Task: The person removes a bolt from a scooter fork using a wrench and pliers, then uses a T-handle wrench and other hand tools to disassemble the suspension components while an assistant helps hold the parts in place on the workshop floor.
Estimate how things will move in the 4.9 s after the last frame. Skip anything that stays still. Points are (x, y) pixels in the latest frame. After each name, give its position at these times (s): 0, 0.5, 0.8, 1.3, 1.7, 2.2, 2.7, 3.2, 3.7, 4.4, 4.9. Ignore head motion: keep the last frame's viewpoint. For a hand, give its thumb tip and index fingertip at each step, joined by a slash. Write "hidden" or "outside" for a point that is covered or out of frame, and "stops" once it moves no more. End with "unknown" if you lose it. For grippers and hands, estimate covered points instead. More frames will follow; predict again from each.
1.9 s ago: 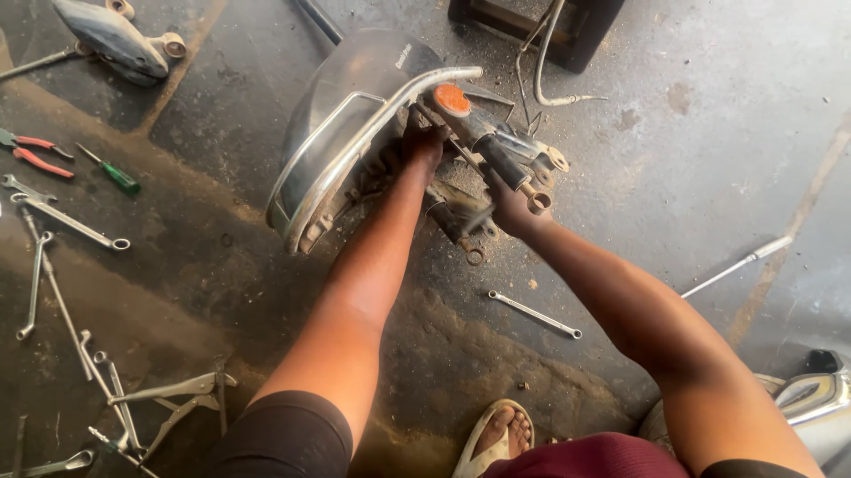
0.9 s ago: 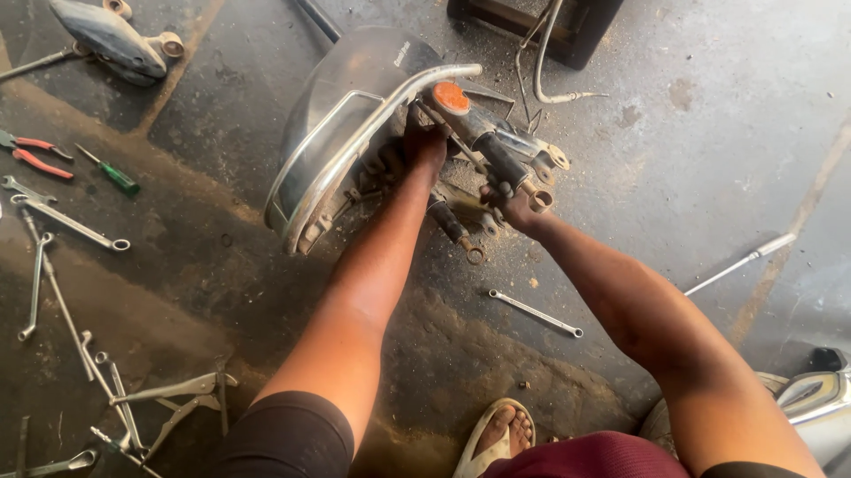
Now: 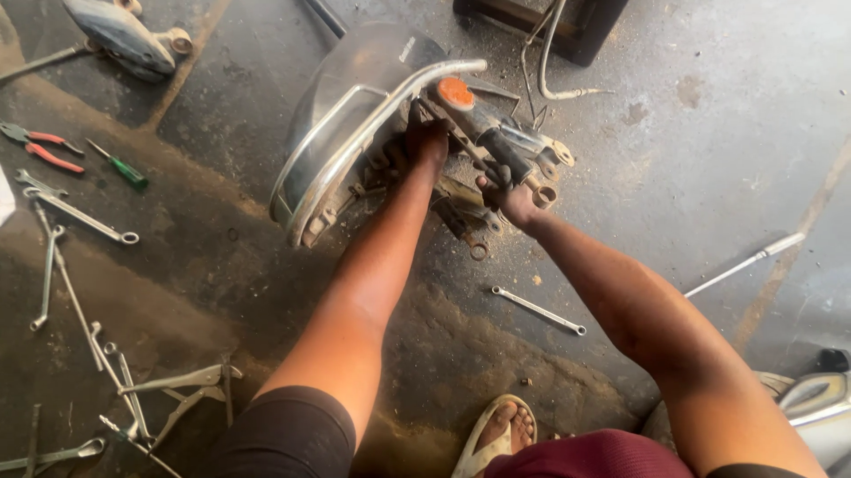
scooter fork assembly with black mudguard: (402, 125) (399, 124) (402, 126) (404, 127) (404, 128) (401, 134) (347, 78) outside stops
steel T-handle socket wrench: (473, 153) (468, 150) (474, 160) (474, 155) (475, 159) (495, 205) (496, 229) (380, 319) stops
left hand: (445, 122)/(410, 97) (444, 121)/(412, 98) (450, 127)/(421, 103) (448, 122)/(416, 98) (447, 123)/(413, 99) (427, 102)/(422, 109) (387, 119)/(376, 127) outside/(685, 415) outside/(698, 439) (115, 416)/(76, 413) outside
right hand: (483, 179)/(488, 169) (480, 170)/(479, 165) (499, 187)/(492, 169) (486, 183)/(488, 170) (490, 181)/(491, 164) (519, 250)/(519, 225) (521, 283)/(529, 265) (478, 353)/(457, 336) (507, 345)/(485, 328) (559, 270)/(544, 262) (524, 280)/(494, 270)

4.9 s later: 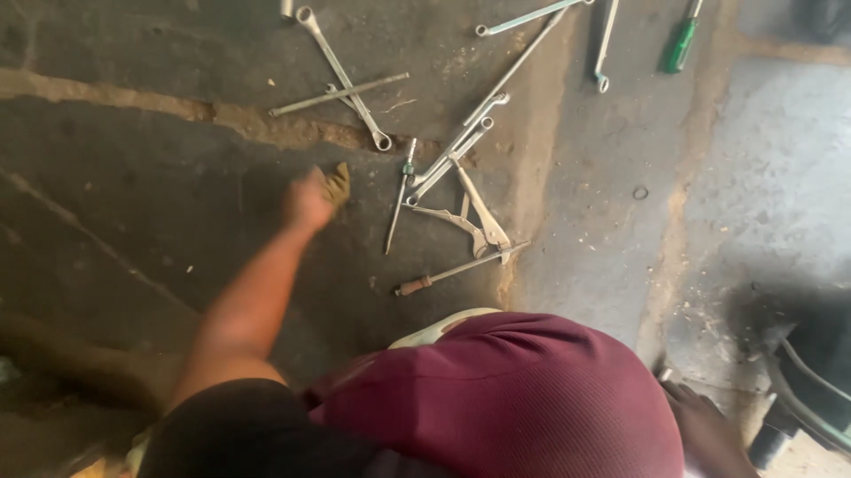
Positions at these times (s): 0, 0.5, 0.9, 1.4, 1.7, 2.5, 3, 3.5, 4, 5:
scooter fork assembly with black mudguard: (814, 372) (814, 372) (814, 372) (814, 372) (814, 372) outside outside outside outside outside
crumpled brown rag: (335, 185) (346, 217) (346, 217) (346, 217) (346, 217) hidden hidden hidden hidden hidden
left hand: (328, 195)/(321, 176) (319, 174)/(314, 159) (321, 150)/(319, 126) (344, 155)/(337, 134) (301, 234)/(302, 224) outside outside outside outside outside
right hand: (656, 418)/(645, 382) (658, 397)/(653, 366) (687, 387)/(689, 364) (707, 390)/(701, 362) (697, 370)/(684, 349) (812, 339)/(801, 334) (803, 278)/(807, 271) (805, 268)/(822, 256) unknown

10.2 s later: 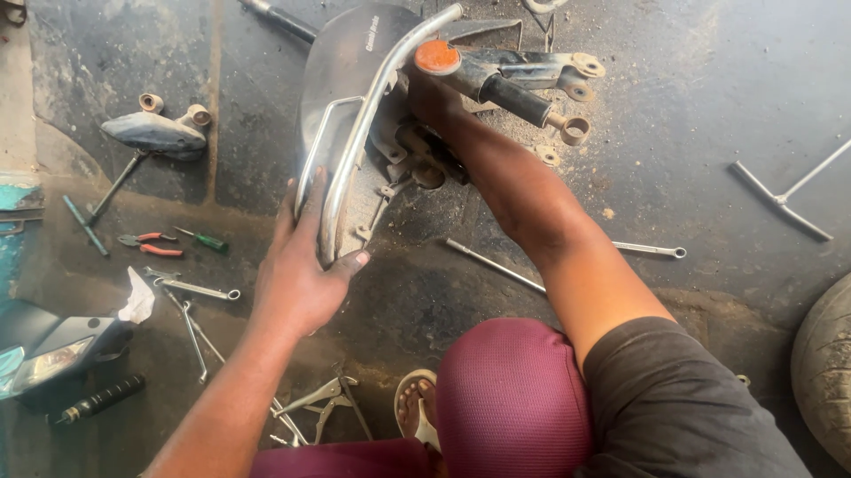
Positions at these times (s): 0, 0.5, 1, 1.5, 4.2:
scooter fork assembly with black mudguard: (396, 101) (395, 104) (396, 97) (398, 97) (335, 164)
left hand: (364, 260)/(312, 165) (366, 261)/(313, 167) (365, 258)/(312, 163) (370, 261)/(317, 163) (347, 251)/(303, 205)

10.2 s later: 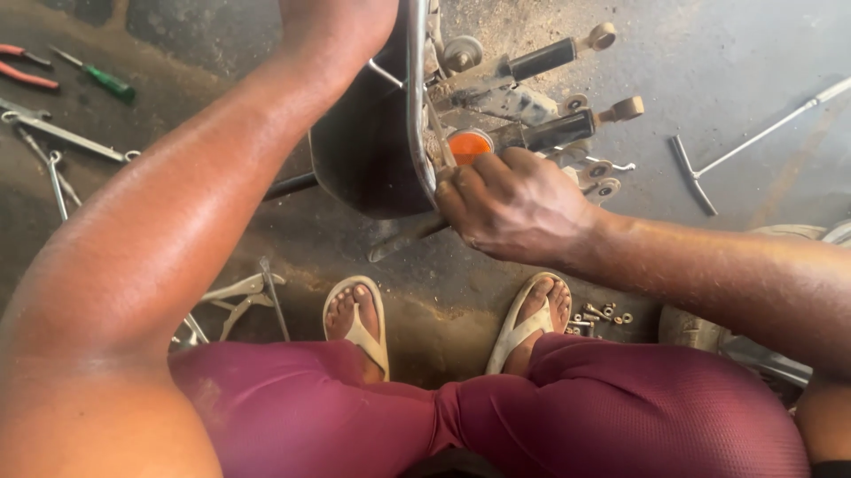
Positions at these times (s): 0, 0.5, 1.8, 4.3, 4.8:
steel T-handle socket wrench: (445, 166) (438, 174) (424, 155) (348, 60) (352, 46)
right hand: (450, 183)/(487, 193) (445, 210)/(454, 193) (417, 233)/(396, 217) (331, 89)/(357, 80) (337, 68)/(375, 54)

